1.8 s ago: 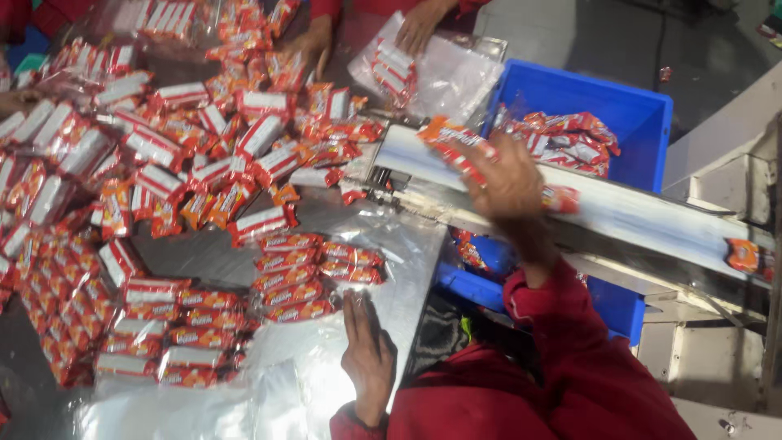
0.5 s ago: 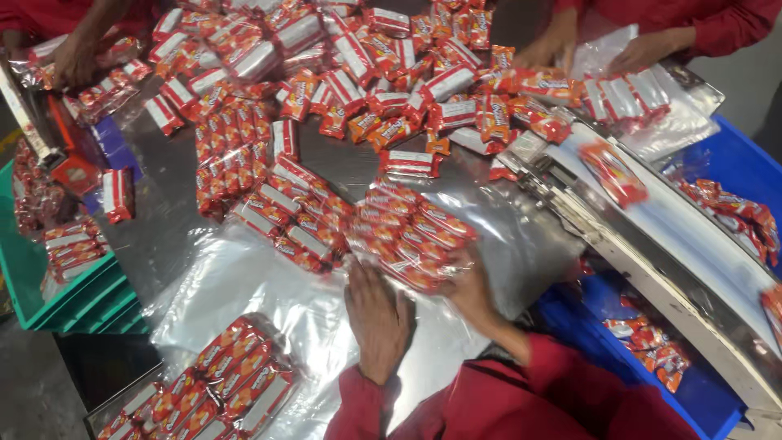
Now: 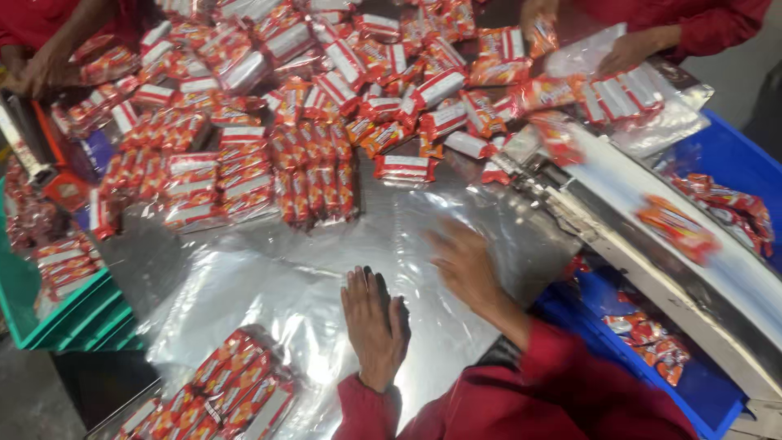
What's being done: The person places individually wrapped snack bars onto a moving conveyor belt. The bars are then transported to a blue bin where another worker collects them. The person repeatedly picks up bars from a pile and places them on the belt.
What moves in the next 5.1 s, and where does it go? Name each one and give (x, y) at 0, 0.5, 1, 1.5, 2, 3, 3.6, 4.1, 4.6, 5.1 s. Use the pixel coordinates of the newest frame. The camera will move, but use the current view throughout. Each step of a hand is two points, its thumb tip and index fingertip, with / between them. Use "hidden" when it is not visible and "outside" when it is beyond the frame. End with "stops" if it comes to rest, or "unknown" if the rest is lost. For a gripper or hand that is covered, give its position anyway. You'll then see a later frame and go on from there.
clear plastic bag: hidden (383, 265) (370, 271) (377, 270) (383, 263) (431, 260) (450, 246) (460, 257) (460, 252) (438, 235)
bunch of orange snack packs: hidden hidden outside (745, 168) (439, 264) (459, 256) (461, 215) stops
bunch of orange snack packs: hidden hidden hidden hidden hidden hidden (707, 178) (601, 161) (573, 139) (466, 263)
left hand: (401, 298)/(379, 272) (453, 293)/(434, 275) (413, 298)/(402, 297) (401, 308)/(397, 304) (381, 275)/(379, 268) (451, 314)/(454, 289) (449, 298)/(447, 271) (452, 304)/(453, 275) (445, 301)/(449, 274) (450, 302)/(448, 255)
right hand: (428, 269)/(425, 233) (608, 260)/(626, 247) (660, 232)/(690, 206) (621, 210)/(676, 154) (418, 297)/(435, 238) (437, 274)/(458, 244) (618, 206)/(638, 176) (544, 177)/(555, 156) (534, 161)/(562, 128) (449, 278)/(458, 254)

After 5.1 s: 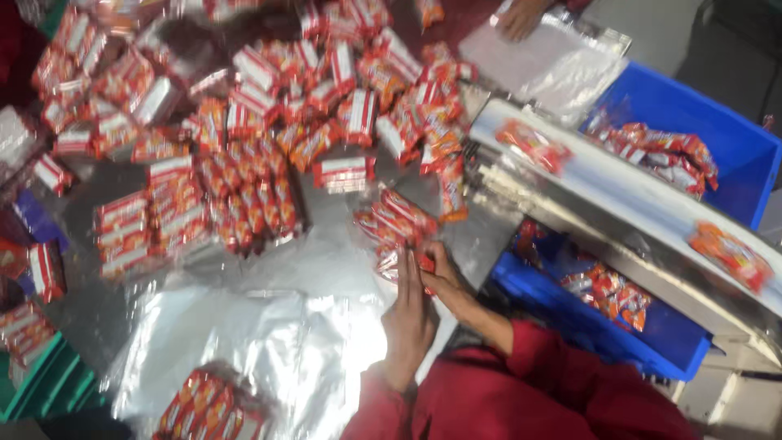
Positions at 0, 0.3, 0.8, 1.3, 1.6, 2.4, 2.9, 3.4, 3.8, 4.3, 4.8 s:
clear plastic bag: (393, 238) (371, 254) (356, 241) (356, 243) (356, 247) (368, 253) (382, 240) (379, 242) (362, 244) (256, 228) (257, 254)
bunch of orange snack packs: (396, 220) (396, 220) (396, 220) (396, 220) (396, 220) (396, 220) (396, 220) (396, 220) (330, 218) hidden hidden
bunch of orange snack packs: (403, 266) (366, 278) (355, 262) (355, 262) (355, 262) (355, 262) (355, 262) (355, 262) (316, 251) hidden hidden
bunch of orange snack packs: hidden hidden hidden (534, 136) (532, 130) (390, 250) (409, 243) (409, 243) (392, 238) hidden hidden
bunch of orange snack packs: hidden hidden hidden hidden hidden hidden (636, 164) (440, 297) (400, 281) hidden hidden
left hand: (414, 303)/(402, 257) (416, 307)/(410, 256) (405, 306)/(393, 255) (392, 291)/(381, 253) (394, 297)/(378, 256) (413, 292)/(401, 250) (407, 297)/(403, 280) (416, 311)/(397, 269) (411, 307)/(409, 259) (370, 318)/(345, 285) (376, 274)/(371, 263)
right hand: (413, 278)/(419, 253) (411, 290)/(402, 256) (444, 304)/(432, 273) (512, 159)/(515, 133) (509, 157)/(524, 119) (406, 258)/(420, 217) (605, 193)/(623, 165) (443, 305)/(442, 269) (426, 299)/(418, 264) (332, 260)/(318, 235) (461, 265)/(456, 242)

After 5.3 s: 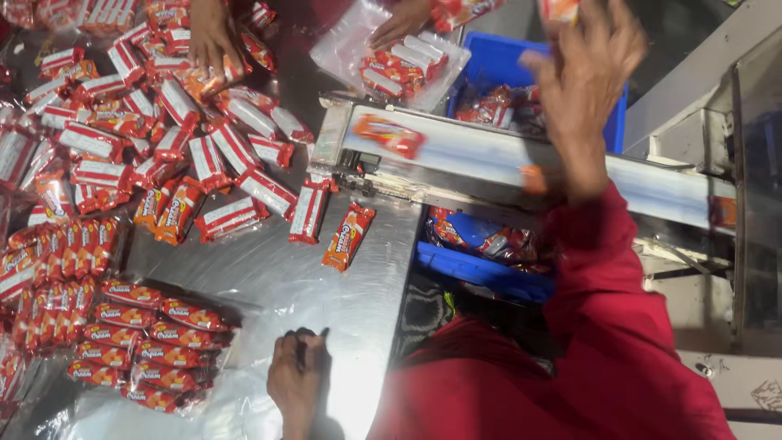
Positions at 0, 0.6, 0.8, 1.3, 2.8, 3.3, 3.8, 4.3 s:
orange snack pack: (348, 236) (343, 256) (336, 258) hidden hidden hidden hidden hidden
bunch of orange snack packs: hidden hidden hidden (528, 122) (319, 334) (319, 291) (336, 277) (336, 277)
clear plastic bag: (299, 320) (321, 317) (296, 333) (296, 339) (299, 322) (306, 294) (325, 290) (332, 288)
bunch of orange snack packs: hidden hidden hidden hidden hidden hidden (429, 157) (381, 211)
left hand: (314, 341)/(309, 341) (338, 349)/(329, 343) (313, 364)/(308, 351) (312, 368)/(313, 365) (307, 355)/(273, 325) (351, 342)/(334, 319) (375, 343)/(364, 299) (358, 328)/(346, 302)
right hand: (528, 72)/(550, 28) (381, 247)/(350, 232) (367, 264)/(340, 243) (505, 164)/(527, 131) (332, 325)/(316, 309) (327, 317)/(332, 271) (438, 183)/(432, 151) (395, 235)/(385, 204)

